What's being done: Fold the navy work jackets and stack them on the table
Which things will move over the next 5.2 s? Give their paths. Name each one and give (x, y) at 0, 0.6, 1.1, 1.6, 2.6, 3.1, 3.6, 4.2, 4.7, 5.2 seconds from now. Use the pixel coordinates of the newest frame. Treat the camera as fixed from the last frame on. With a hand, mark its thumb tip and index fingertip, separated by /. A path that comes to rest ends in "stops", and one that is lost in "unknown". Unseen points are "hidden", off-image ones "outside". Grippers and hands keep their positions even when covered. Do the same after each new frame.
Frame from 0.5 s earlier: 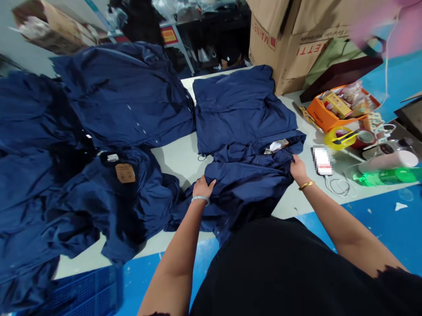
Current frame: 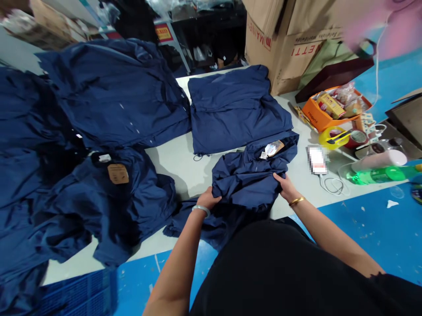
navy work jacket: (244, 184) (237, 166) (234, 173) (244, 177) (238, 172) (244, 175) (247, 173) (245, 177) (246, 172) (238, 174)
left hand: (220, 198)/(214, 192) (222, 191)/(207, 184) (220, 213)/(206, 202) (212, 210)/(212, 211) (216, 195)/(208, 188) (212, 198)/(206, 197) (210, 183)/(213, 181) (205, 226)/(199, 217) (219, 180)/(210, 175) (210, 180)/(201, 171)
right hand: (273, 173)/(274, 171) (256, 142)/(254, 128) (262, 201)/(262, 184) (291, 186)/(282, 181) (256, 169)/(253, 167) (275, 168)/(274, 157) unknown

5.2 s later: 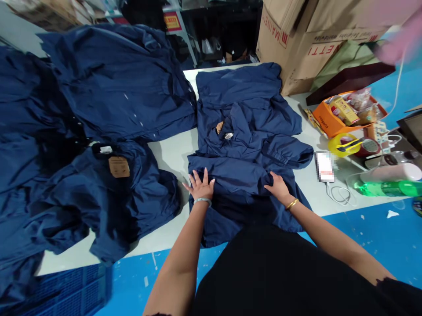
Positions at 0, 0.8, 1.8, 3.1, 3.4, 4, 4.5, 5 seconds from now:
left hand: (214, 179)/(205, 170) (229, 190)/(222, 180) unknown
right hand: (266, 185)/(268, 173) (271, 190)/(267, 181) (248, 206)/(238, 199) (263, 160)/(262, 162) (240, 141)/(235, 143) (237, 141)/(234, 139) (241, 147)/(234, 143) (240, 149)/(233, 150)

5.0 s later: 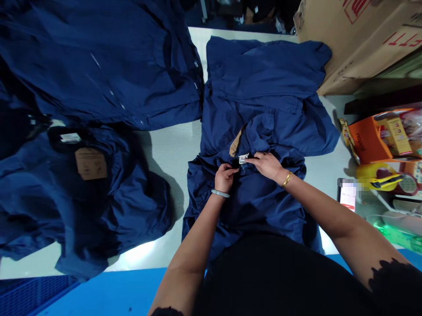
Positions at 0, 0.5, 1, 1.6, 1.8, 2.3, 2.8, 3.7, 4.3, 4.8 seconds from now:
navy work jacket: (249, 193) (251, 191) (252, 199) (262, 226) (275, 252) (302, 190) (269, 101) (272, 112) (270, 122) (270, 122)
navy work jacket: (107, 202) (107, 202) (107, 202) (107, 202) (107, 202) (107, 202) (107, 202) (107, 202) (109, 206) (101, 224)
left hand: (234, 170)/(238, 170) (227, 164)/(219, 148) (212, 186)/(200, 162) (211, 195)/(207, 184) (210, 203)/(201, 185) (220, 148)/(205, 132) (224, 32)/outside (213, 121)/(204, 106) (111, 222)/(76, 222) (49, 255)/(65, 236)
right hand: (255, 163)/(245, 160) (268, 150)/(266, 137) (280, 176)/(284, 165) (320, 193)/(316, 181) (358, 204)/(359, 190) (416, 151)/(418, 141) (334, 21)/outside (289, 105)/(289, 91) (201, 220)/(194, 214) (187, 224)/(187, 218)

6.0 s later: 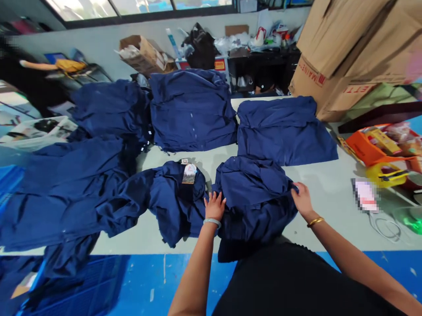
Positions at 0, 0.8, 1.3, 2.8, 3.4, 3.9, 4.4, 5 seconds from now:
navy work jacket: (254, 202) (282, 206) (290, 204) (284, 185) (279, 184) (281, 186) (280, 192) (281, 194)
left hand: (225, 199)/(222, 193) (244, 200)/(238, 194) (267, 197)/(261, 193) (242, 208)/(241, 209) (253, 207)/(242, 197) (240, 205)/(230, 201) unknown
right hand: (292, 190)/(292, 184) (323, 216)/(316, 202) (308, 169)/(307, 170) (335, 214)/(326, 214) (293, 198)/(286, 194) (323, 190)/(326, 178) (317, 214)/(315, 203) (297, 195)/(296, 185)

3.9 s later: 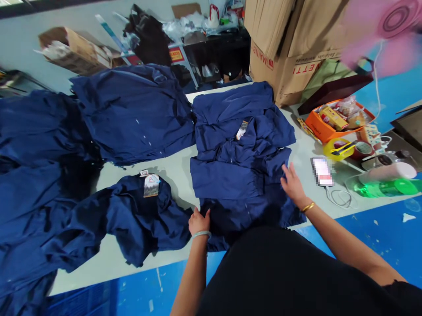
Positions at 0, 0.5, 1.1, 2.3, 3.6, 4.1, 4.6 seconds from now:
right hand: (282, 178)/(284, 166) (282, 201)/(280, 190) (261, 187)/(261, 177) (268, 188)/(267, 184) (276, 182)/(275, 178) (312, 162)/(304, 159) (263, 191)/(258, 193)

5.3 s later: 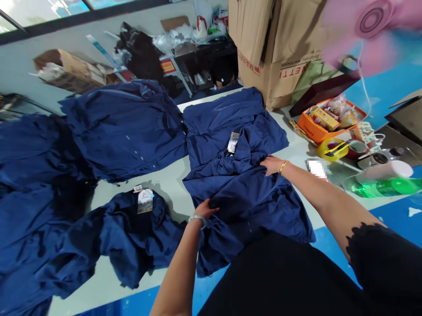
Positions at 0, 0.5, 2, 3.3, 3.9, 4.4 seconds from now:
right hand: (267, 173)/(260, 166) (265, 162)/(267, 161) (242, 165)/(239, 167) (245, 169)/(240, 170) (245, 169)/(246, 168) (266, 165)/(270, 151)

